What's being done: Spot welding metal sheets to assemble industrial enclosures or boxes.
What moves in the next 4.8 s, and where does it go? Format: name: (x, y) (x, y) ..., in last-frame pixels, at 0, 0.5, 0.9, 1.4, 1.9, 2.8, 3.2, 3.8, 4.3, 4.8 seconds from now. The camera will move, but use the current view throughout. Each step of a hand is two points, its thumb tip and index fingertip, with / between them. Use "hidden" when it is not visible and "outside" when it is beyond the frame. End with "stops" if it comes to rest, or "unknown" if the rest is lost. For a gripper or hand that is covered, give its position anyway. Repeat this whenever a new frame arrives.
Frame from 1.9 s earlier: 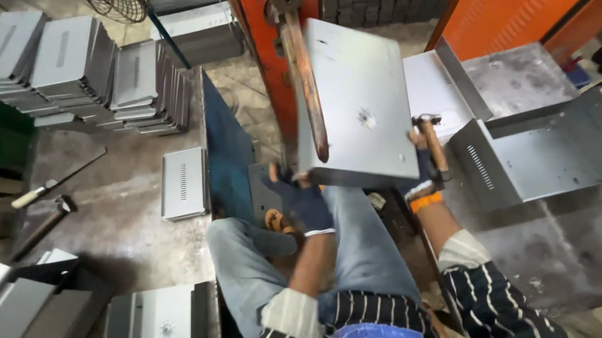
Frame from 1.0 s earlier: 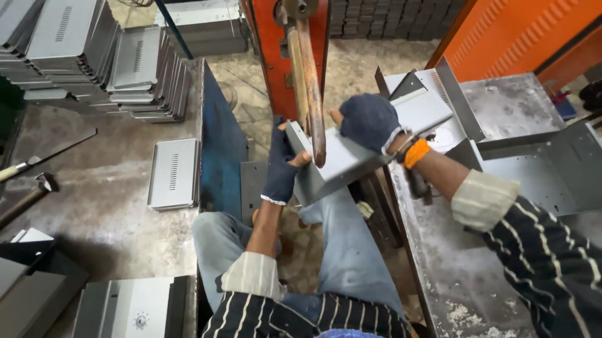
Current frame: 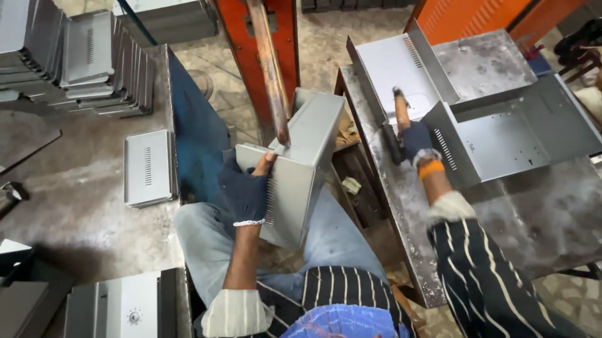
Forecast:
grey sheet-metal enclosure: (296, 164) (301, 174) (297, 158) (317, 137) (339, 121) (349, 101) (356, 106) (358, 108) (345, 92) (356, 113)
ball-peen hammer with wooden handle: (403, 115) (356, 210) (370, 176) (404, 122) stops
left hand: (273, 151)/(254, 157) (272, 155)/(258, 167) (278, 160)/(255, 156) (274, 158)/(242, 130) (270, 142)/(258, 105) (283, 152)/(261, 111) (287, 157)/(268, 119) (287, 162)/(271, 127) (278, 136)/(260, 105) (229, 137)/(264, 119)
right hand: (399, 126)/(404, 136) (348, 207)/(345, 195) (361, 176)/(365, 159) (408, 80)/(411, 73) (305, 92)/(324, 107) (305, 87)/(330, 100) (312, 93)/(334, 105) (315, 102)/(338, 112) (303, 76)/(326, 87) (307, 100)/(332, 111)

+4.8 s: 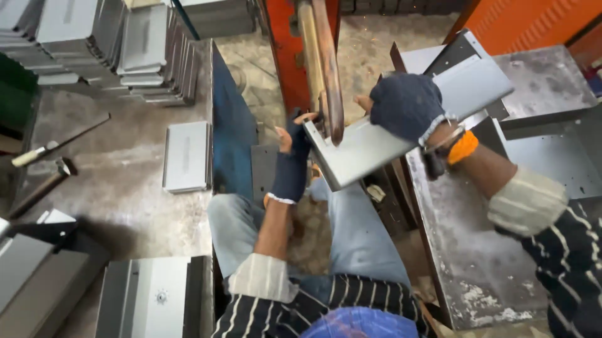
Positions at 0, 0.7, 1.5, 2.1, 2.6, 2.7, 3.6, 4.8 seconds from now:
grey sheet-metal enclosure: (406, 117) (278, 171) (250, 120) (256, 123) (264, 116) (263, 116) (293, 191) (533, 146)
left hand: (276, 131)/(309, 116) (312, 139)/(294, 159) (302, 99)/(289, 108) (302, 113)/(293, 112) (310, 95)/(301, 93) (312, 95)/(304, 93) (355, 159)/(338, 173) (245, 199)/(248, 195)
right hand: (359, 101)/(382, 113) (399, 160)/(385, 132) (331, 150)/(344, 108) (334, 154)/(345, 112) (353, 111)/(347, 96) (353, 112)/(347, 96) (405, 139)/(387, 156) (358, 192)/(357, 184)

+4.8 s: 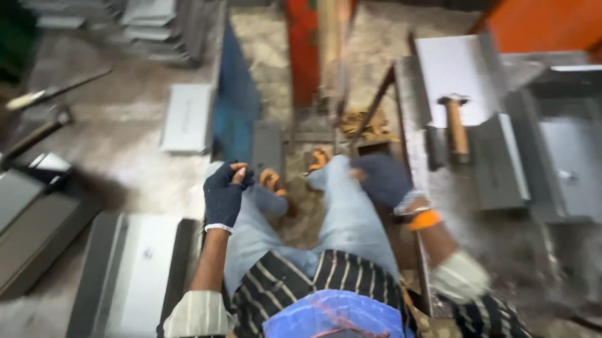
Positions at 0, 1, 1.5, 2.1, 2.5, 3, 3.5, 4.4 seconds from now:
grey sheet-metal enclosure: (134, 272) (100, 197) (420, 66) (365, 87) (366, 75) (374, 87) (366, 90) (371, 87)
small grey vented end panel: (187, 117) (187, 117) (187, 117) (187, 117) (187, 117) (227, 104) (244, 174) (290, 144)
left hand: (242, 172)/(245, 169) (186, 189)/(173, 158) (364, 137)/(371, 132) (316, 145)/(327, 149) (194, 101)/(181, 84) (226, 121)/(216, 114) (265, 181)/(274, 173) (274, 137)/(295, 147)
right hand: (358, 177)/(358, 169) (216, 192)/(192, 152) (375, 165)/(382, 141) (354, 167)/(354, 154) (338, 175)/(347, 156) (350, 168)/(351, 160) (341, 178)/(354, 157) (348, 187)/(343, 160)

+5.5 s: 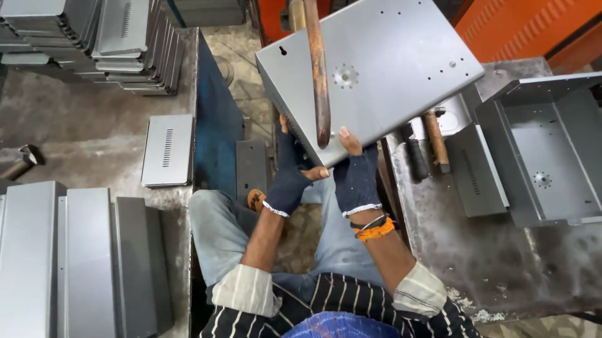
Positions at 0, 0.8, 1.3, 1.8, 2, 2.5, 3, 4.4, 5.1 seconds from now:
grey sheet-metal enclosure: (369, 75) (372, 75) (368, 78) (373, 104) (369, 99) (370, 90) (373, 82) (337, 87) (300, 85)
small grey vented end panel: (287, 117) (289, 112) (292, 131) (357, 178) (355, 173) (363, 168) (368, 161) (345, 168) (295, 165)
left hand: (330, 174)/(281, 114) (332, 167)/(283, 109) (311, 155)/(276, 120) (296, 152)/(300, 130) (297, 148)/(303, 130) (297, 155)/(298, 137) (300, 146)/(303, 126) (309, 180)/(271, 127) (264, 166)/(226, 124)
right hand: (345, 151)/(342, 134) (347, 131)/(345, 125) (358, 139)/(357, 126) (418, 144)/(413, 123) (419, 135)/(421, 108) (422, 131)/(418, 103) (428, 116)/(411, 105) (395, 121)/(378, 118) (351, 122)/(336, 115)

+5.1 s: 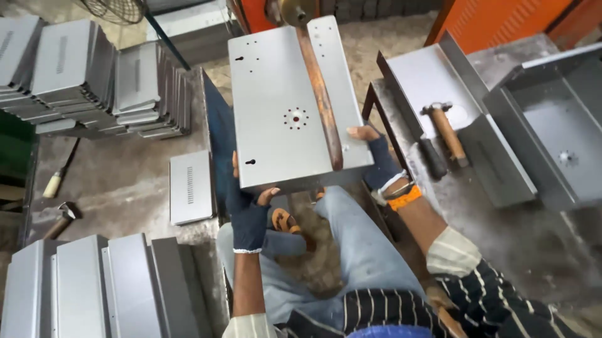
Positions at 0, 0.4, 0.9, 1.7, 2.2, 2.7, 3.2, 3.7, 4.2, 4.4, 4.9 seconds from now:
ball-peen hammer with wooden handle: (446, 131) (446, 131) (446, 131) (451, 121) (415, 265) (418, 247) (427, 234) (404, 210) (402, 217) (429, 220) (454, 115)
grey sheet-metal enclosure: (299, 108) (314, 99) (340, 131) (337, 164) (341, 154) (343, 151) (345, 146) (346, 148) (347, 147) (347, 147) (353, 140)
small grey vented end panel: (306, 183) (315, 176) (327, 197) (320, 218) (331, 218) (330, 215) (340, 212) (339, 214) (338, 212) (336, 210) (302, 185)
left hand: (276, 188)/(237, 155) (285, 177)/(261, 151) (323, 194)/(295, 165) (320, 212)/(294, 179) (329, 215)/(299, 187) (332, 214)/(302, 193) (332, 208)/(311, 197) (331, 207)/(309, 193) (333, 205)/(309, 191) (326, 202)/(303, 185) (282, 164)/(268, 145)
right hand: (354, 134)/(339, 129) (375, 134)/(360, 127) (373, 146)/(363, 143) (438, 138)/(448, 137) (387, 257)/(379, 237) (379, 248)/(372, 216) (402, 219)/(403, 190) (386, 199)/(382, 182) (389, 196)/(381, 183) (407, 174)/(395, 177) (433, 119)/(435, 109)

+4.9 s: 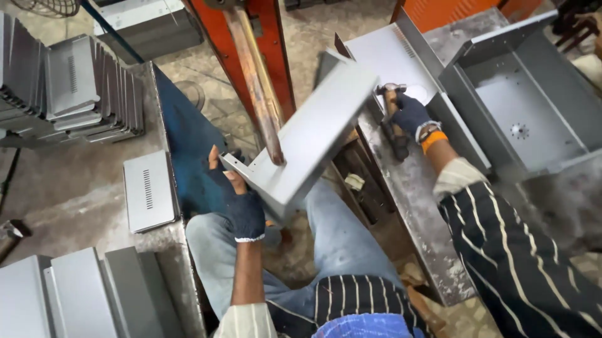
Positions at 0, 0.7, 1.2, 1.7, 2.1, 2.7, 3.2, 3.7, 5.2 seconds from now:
ball-peen hammer with wooden handle: (394, 108) hidden hidden hidden hidden hidden hidden hidden (387, 119)
grey sheet-metal enclosure: (306, 136) (332, 148) (350, 128) (365, 117) (365, 117) (355, 106) (352, 103) (354, 124) (199, 149)
small grey vented end panel: (256, 188) (258, 186) (270, 174) (285, 174) (285, 172) (276, 157) (276, 157) (273, 177) (302, 148)
left hand: (230, 169)/(217, 149) (247, 171)/(250, 141) (274, 176)/(259, 131) (291, 177)/(272, 138) (289, 175)/(273, 137) (282, 153)/(263, 120) (272, 153)/(265, 122) (222, 166)/(264, 143) (246, 123)/(234, 139)
right hand: (393, 106)/(395, 95) (295, 134)/(306, 140) (305, 110)/(331, 123) (316, 111)/(344, 123) (318, 113)/(343, 122) (310, 94)/(334, 103) (307, 100)/(330, 111) (306, 122)/(328, 132) (293, 172)/(299, 123)

